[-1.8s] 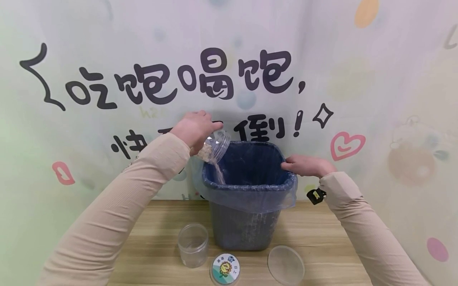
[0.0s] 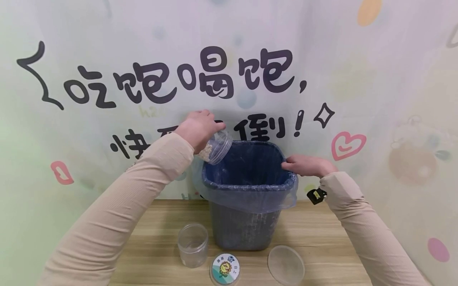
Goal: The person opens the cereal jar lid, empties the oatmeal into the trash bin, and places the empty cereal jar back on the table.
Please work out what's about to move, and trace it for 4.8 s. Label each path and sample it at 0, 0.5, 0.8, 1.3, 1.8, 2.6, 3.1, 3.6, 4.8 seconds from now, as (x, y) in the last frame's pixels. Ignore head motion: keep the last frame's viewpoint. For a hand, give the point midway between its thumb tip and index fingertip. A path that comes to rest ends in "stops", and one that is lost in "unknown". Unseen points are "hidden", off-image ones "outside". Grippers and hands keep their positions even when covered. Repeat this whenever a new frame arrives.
left hand: (210, 136) (211, 136) (211, 137) (212, 137) (213, 137) (214, 138) (215, 139) (217, 138) (233, 145)

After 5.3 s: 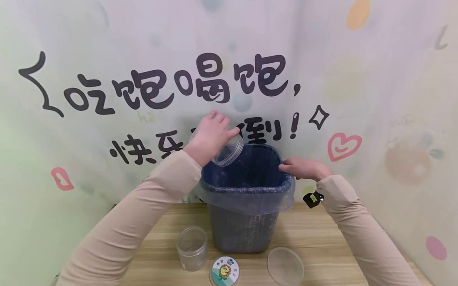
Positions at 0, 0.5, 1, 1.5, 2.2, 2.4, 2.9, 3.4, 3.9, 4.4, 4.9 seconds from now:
clear plastic cereal jar: (223, 145) (233, 158) (225, 154) (217, 150) (194, 149) (188, 152) (171, 173) (167, 207) (170, 229) (166, 233) (165, 233)
left hand: (224, 137) (237, 150) unknown

